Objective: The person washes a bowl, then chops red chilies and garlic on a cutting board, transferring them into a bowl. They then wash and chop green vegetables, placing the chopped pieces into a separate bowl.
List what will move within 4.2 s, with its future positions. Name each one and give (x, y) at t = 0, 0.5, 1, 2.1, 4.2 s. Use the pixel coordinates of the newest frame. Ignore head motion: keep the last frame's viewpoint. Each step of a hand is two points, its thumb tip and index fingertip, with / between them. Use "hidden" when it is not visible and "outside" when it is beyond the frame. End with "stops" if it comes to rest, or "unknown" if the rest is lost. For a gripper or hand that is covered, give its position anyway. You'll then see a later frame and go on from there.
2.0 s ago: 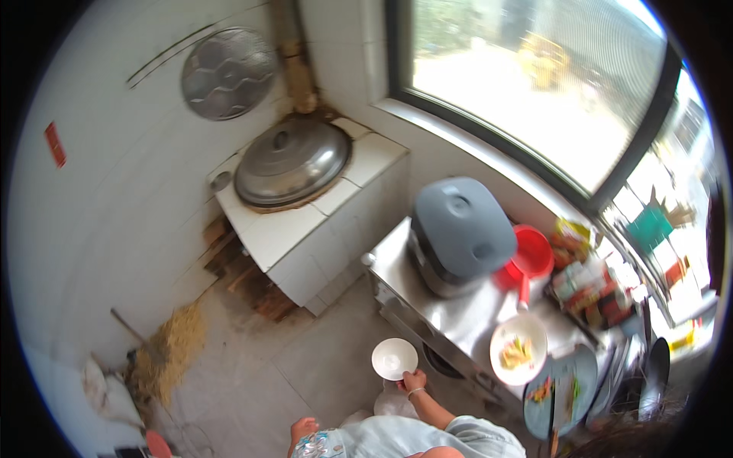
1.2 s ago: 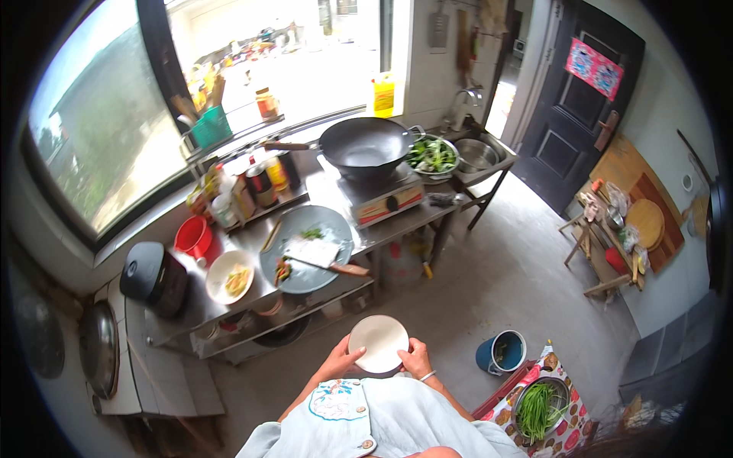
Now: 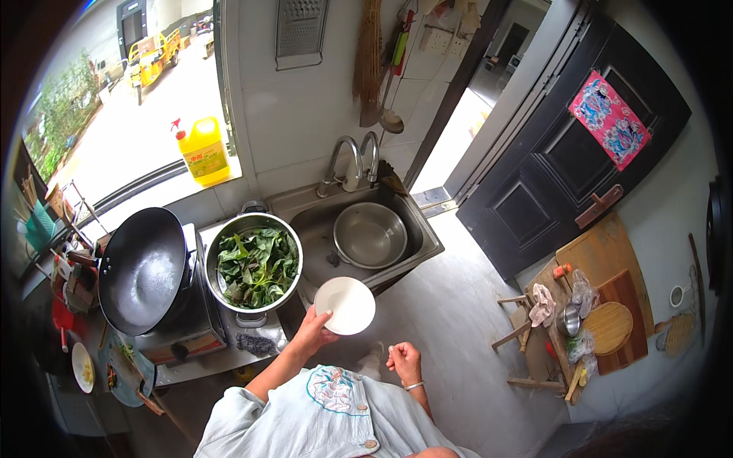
small white bowl: (345, 306) (365, 249) (354, 239) (355, 226) (359, 236)
left hand: (331, 313)/(328, 300) (361, 257)/(354, 252) (359, 255)/(345, 235) (360, 240)/(344, 224) (348, 241)/(348, 244)
right hand: (390, 346)/(392, 351) (419, 260)/(422, 265) (398, 255)/(402, 257) (375, 191)/(377, 190) (375, 226)/(367, 217)

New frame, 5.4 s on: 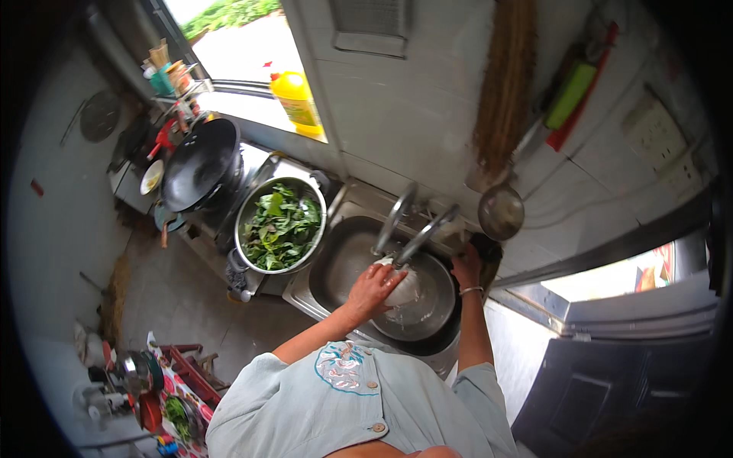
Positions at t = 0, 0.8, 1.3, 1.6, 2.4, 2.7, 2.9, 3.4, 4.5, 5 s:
small white bowl: (397, 284) (280, 322) (168, 339) (166, 351) (118, 278) (117, 232) (118, 211) (129, 196) (151, 176) (151, 176)
patterned bowl of yellow slices: (151, 177) (151, 177) (151, 177) (151, 177) (160, 171) (166, 165) (171, 157) (167, 147) stops
cleaver with wooden handle: (167, 223) (167, 223) (167, 223) (167, 223) (167, 223) (167, 223) (167, 223) (167, 223) (162, 196) (165, 194)
left hand: (390, 302)/(408, 271) (310, 329)/(291, 302) (178, 339)/(178, 342) (175, 360)/(185, 356) (125, 292)/(131, 293) (123, 246)/(128, 248) (124, 223)/(127, 224) (135, 206)/(140, 205) (160, 203)/(161, 194) (173, 202)/(174, 197)
right hand: (453, 257)/(460, 246) (484, 232)/(487, 230) (289, 292)/(289, 287) (218, 284)/(217, 281) (172, 178)/(175, 183) (177, 176)/(181, 176) (179, 171)/(185, 168) (172, 167)/(177, 166) (164, 217)/(168, 212) (166, 220)/(171, 217)

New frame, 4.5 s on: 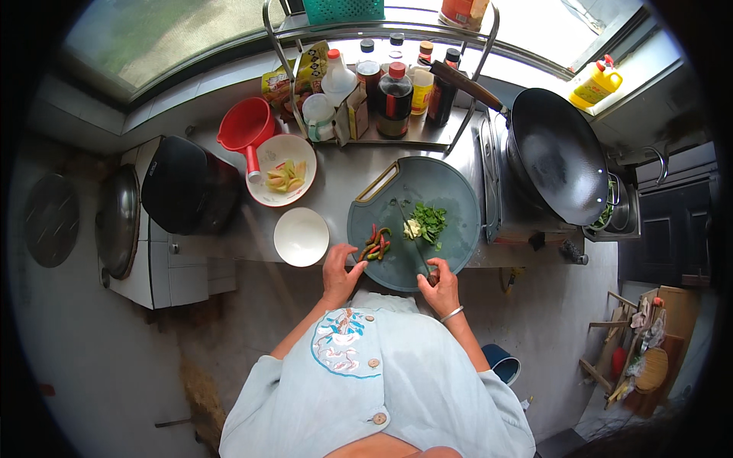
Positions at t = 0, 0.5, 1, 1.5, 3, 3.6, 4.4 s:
cleaver with wooden handle: (417, 247) (410, 240) (399, 239) (406, 238) (405, 239) (397, 247) (395, 243)
bunch of red and green chilies: (376, 244) (395, 236) (392, 243) (395, 241) (396, 242) hidden hidden
left hand: (365, 266)/(355, 251) (383, 250)/(390, 240) (389, 254)/(389, 242) (390, 252)/(391, 244) (396, 255)/(398, 244) (392, 256)/(401, 236) (396, 258)/(404, 236)
right hand: (421, 277)/(430, 264) (415, 280)/(421, 270) (410, 274)/(414, 267) (419, 276)/(424, 268) (418, 279)/(422, 271) stops

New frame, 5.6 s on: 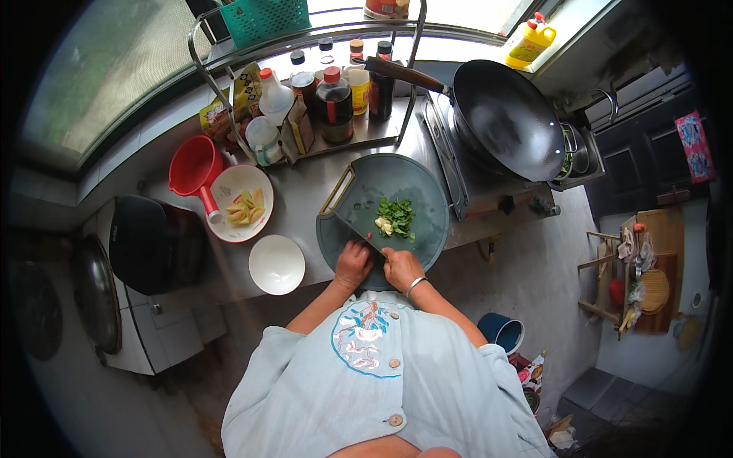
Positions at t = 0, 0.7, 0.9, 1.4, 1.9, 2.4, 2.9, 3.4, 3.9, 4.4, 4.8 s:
cleaver with wooden handle: (359, 232) (356, 239) (353, 235) (371, 248) (357, 236) (366, 249) (362, 249) (362, 242) (355, 242) (368, 251) (363, 246)
right hand: (389, 263)/(385, 255) (387, 266)/(387, 265) (383, 260)/(382, 257) (399, 280)/(397, 274) (384, 263)/(383, 261) (394, 280)/(393, 272) (391, 279)/(392, 279) (390, 273)/(390, 272) (383, 271)/(385, 271) (396, 286)/(395, 281) (394, 278)/(396, 280)

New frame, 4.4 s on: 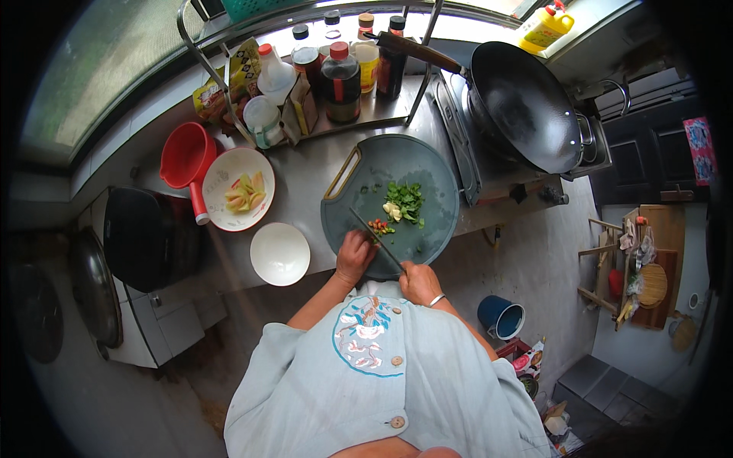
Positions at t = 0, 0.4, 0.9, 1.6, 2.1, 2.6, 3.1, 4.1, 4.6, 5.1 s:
cleaver with wooden handle: (374, 237) (369, 232) (368, 234) (364, 235) (371, 242) (361, 229) (371, 231) (375, 239) (367, 247) (367, 242)
left hand: (374, 247)/(373, 239) (371, 248)/(371, 243) (371, 251)/(369, 242) (367, 251)/(369, 241) (368, 248)/(369, 241) (369, 249)/(370, 243) (366, 256)/(362, 247) (360, 256)/(362, 251) (368, 255)/(370, 245) (367, 255)/(370, 245)
right hand: (403, 274)/(403, 268) (401, 265)/(404, 267) (401, 266)/(403, 267) (395, 266)/(396, 266) (399, 271)/(402, 270) (389, 261)/(391, 262) (398, 267)/(398, 263) (400, 274)/(400, 267) stops

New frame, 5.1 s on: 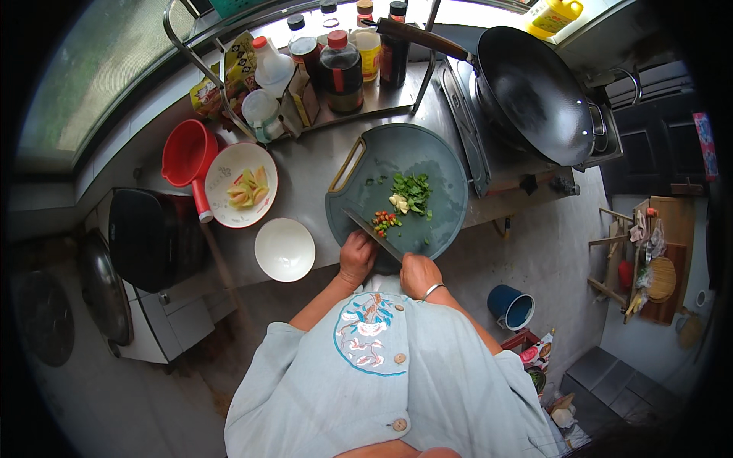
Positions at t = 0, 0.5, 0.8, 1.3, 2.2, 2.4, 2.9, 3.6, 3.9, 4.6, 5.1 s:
cleaver with wooden handle: (373, 235) (373, 218) (378, 237) (368, 218) (371, 234) (367, 230) (378, 234) (370, 219) (377, 227) (369, 232) (358, 214)
right hand: (405, 267)/(409, 267) (403, 254)/(404, 252) (406, 268)/(408, 266) (395, 252)/(398, 253) (404, 264)/(403, 263) (401, 259)/(399, 258) (407, 269)/(410, 270) (397, 254)/(398, 253) (405, 264)/(406, 261) (400, 269)/(402, 271) (387, 249)/(388, 250)

